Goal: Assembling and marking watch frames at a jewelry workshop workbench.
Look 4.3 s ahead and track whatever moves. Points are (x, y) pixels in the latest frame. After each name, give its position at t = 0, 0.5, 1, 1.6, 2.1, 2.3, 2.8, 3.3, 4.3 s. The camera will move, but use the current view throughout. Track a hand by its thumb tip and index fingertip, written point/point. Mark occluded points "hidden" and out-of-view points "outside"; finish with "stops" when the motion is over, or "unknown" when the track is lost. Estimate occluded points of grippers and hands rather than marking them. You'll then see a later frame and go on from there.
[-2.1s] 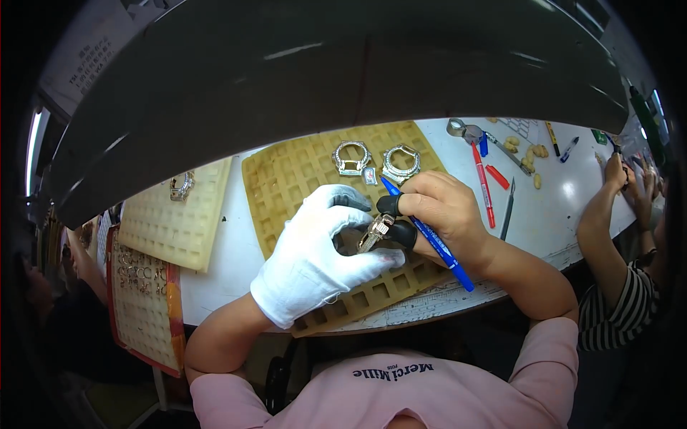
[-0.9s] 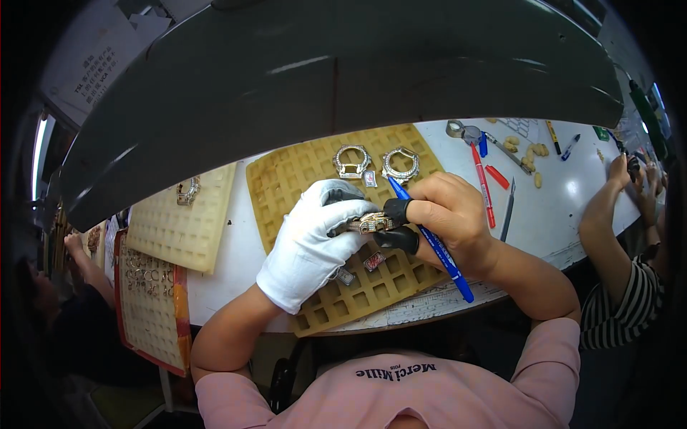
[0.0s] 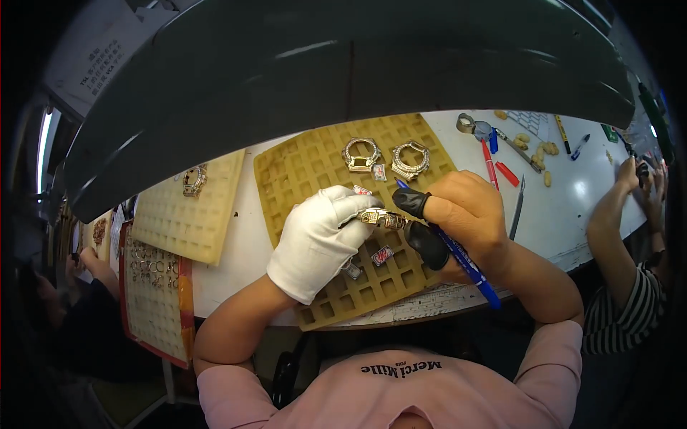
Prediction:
blue marker pen: (451, 246) (452, 262) (450, 262) (450, 263) (450, 263) (454, 263) (426, 233) (435, 214) (436, 217)
left hand: (370, 222)/(372, 209) (367, 222)/(373, 211) (364, 223)/(369, 209) (367, 224)/(373, 209) (365, 222)/(371, 211) (365, 223)/(370, 210) (367, 217)/(370, 204) (379, 229)/(374, 192) (375, 227)/(371, 202)
right hand: (417, 228)/(415, 209) (396, 257)/(408, 240) (395, 257)/(406, 240) (397, 255)/(408, 242) (396, 256)/(409, 242) (401, 256)/(411, 240) (416, 231)/(399, 205) (401, 221)/(398, 193) (405, 220)/(401, 192)

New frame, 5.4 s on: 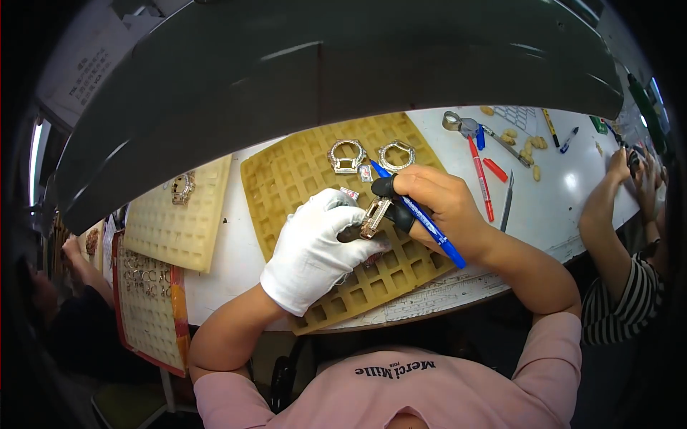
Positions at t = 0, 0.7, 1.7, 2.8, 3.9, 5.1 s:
rose gold watch frame: (375, 218) (375, 223) (363, 212) (361, 211) (366, 224) (365, 214)
blue marker pen: (420, 214) (415, 218) (462, 246) (453, 261) (419, 223) (431, 213)
right hand: (409, 213)/(390, 188) (405, 219)/(386, 192) (418, 237)/(421, 222) (406, 253)/(410, 239) (410, 224)/(394, 204) (420, 213)/(408, 188)

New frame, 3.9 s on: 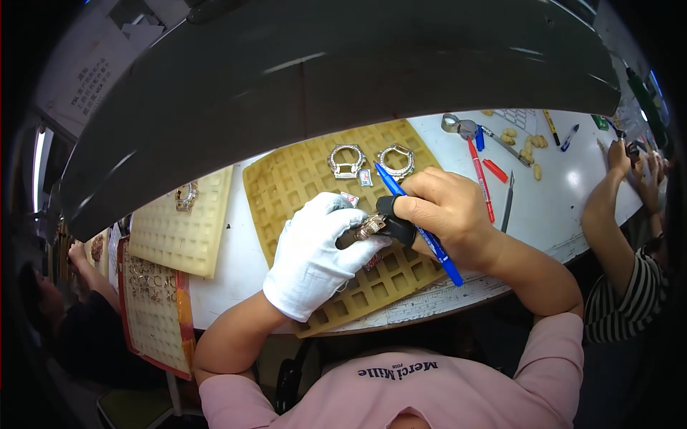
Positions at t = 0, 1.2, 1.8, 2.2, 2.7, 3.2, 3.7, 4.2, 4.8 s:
blue marker pen: (420, 225) (431, 215) (463, 243) (462, 243) (468, 243) (456, 244) (430, 221) stops
left hand: (382, 245)/(364, 225) (373, 244)/(362, 215) (373, 243)/(356, 219) (374, 244)/(357, 220) (373, 243)/(357, 222) (374, 244)/(358, 224) (370, 246)/(359, 220) (372, 247)/(364, 209) (366, 234)/(362, 211)
right hand: (411, 226)/(395, 207) (421, 215)/(409, 191) (413, 232)/(422, 220) (411, 238)/(419, 222) (419, 229)/(424, 218) (407, 232)/(415, 221) (411, 220)/(402, 199) (418, 220)/(405, 201) (402, 218)/(406, 206)

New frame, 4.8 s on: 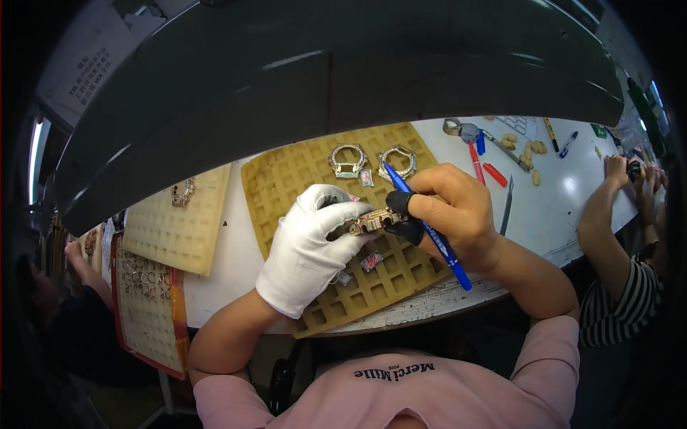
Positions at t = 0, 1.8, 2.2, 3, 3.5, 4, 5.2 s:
rose gold watch frame: (376, 221) (357, 227) (362, 224) (354, 228) (364, 219) (370, 227) (371, 225)
blue marker pen: (428, 226) (407, 245) (427, 278) (405, 239) (420, 220) (429, 216) (443, 205)
left hand: (366, 235)/(363, 212) (351, 234)/(362, 214) (353, 228)/(361, 212) (353, 229)/(355, 215) (371, 240)/(361, 210) (375, 241)/(375, 196) (373, 259)/(372, 194)
right hand: (403, 219)/(408, 207) (392, 252)/(386, 223) (401, 270)/(400, 252) (394, 236)/(386, 222) (401, 217)/(390, 198) (394, 220)/(393, 199) (411, 200)/(407, 169)

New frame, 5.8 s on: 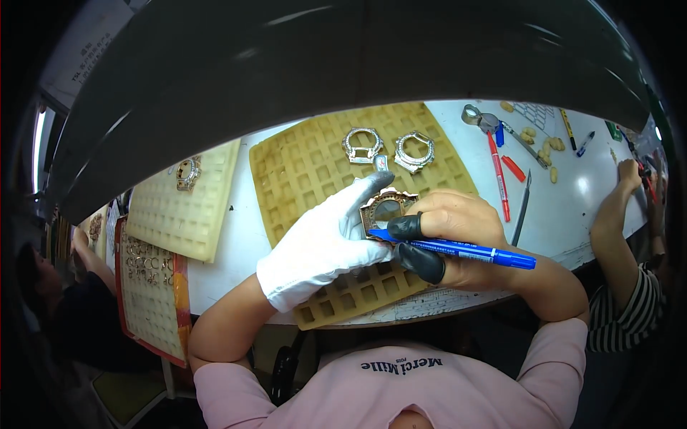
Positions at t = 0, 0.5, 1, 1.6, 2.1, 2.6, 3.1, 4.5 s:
rose gold watch frame: (386, 212) (388, 213) (382, 208) (377, 204) (377, 206) (378, 204) (378, 202) (384, 199)
blue marker pen: (452, 248) (451, 245) (483, 204) (468, 184) (487, 186) (460, 190) (452, 199) (453, 200)
left hand: (399, 250)/(385, 178) (400, 248)/(385, 180) (392, 240)/(380, 169) (392, 239)/(375, 168) (384, 237)/(375, 169) (384, 234)/(376, 170) (387, 237)/(382, 167) (383, 224)/(373, 173)
right hand: (401, 257)/(409, 234) (398, 260)/(401, 229) (439, 204)/(430, 177) (436, 178)/(427, 151) (438, 184)/(441, 161) (438, 187)/(424, 163) (431, 203)/(419, 174) (417, 211)/(419, 192)

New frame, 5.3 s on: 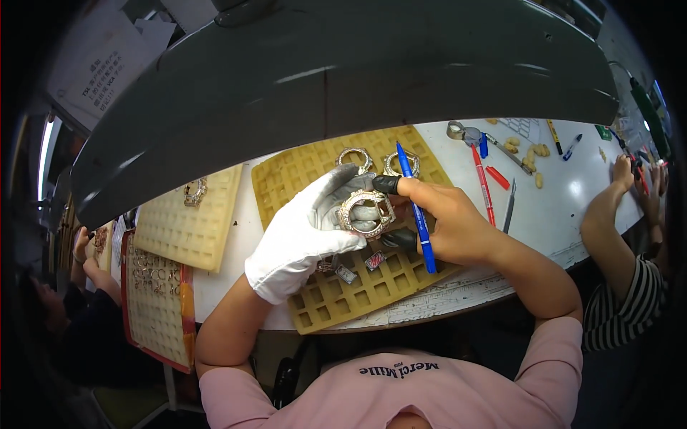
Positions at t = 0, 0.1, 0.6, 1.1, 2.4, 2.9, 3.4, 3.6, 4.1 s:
rose gold watch frame: (366, 213) (366, 214) (378, 219) (369, 221) (376, 223) (367, 212) (318, 176) (321, 180) (330, 189)
blue marker pen: (416, 207) (414, 207) (420, 209) (425, 223) (426, 216) (436, 205) (468, 166) (466, 168) (454, 178)
left hand: (368, 238)/(354, 170) (370, 236)/(352, 170) (365, 230)/(362, 176) (345, 213)/(359, 194) (380, 250)/(366, 226) (368, 239)/(350, 215) (322, 198)/(305, 183) (325, 203)/(312, 189) (312, 187)/(310, 168)
right hand: (400, 234)/(389, 197) (400, 234)/(390, 195) (399, 248)/(384, 199) (400, 244)/(394, 218) (415, 228)/(400, 202) (417, 213)/(410, 191) (442, 161)/(439, 141) (441, 165)/(436, 144) (434, 183)/(423, 161)

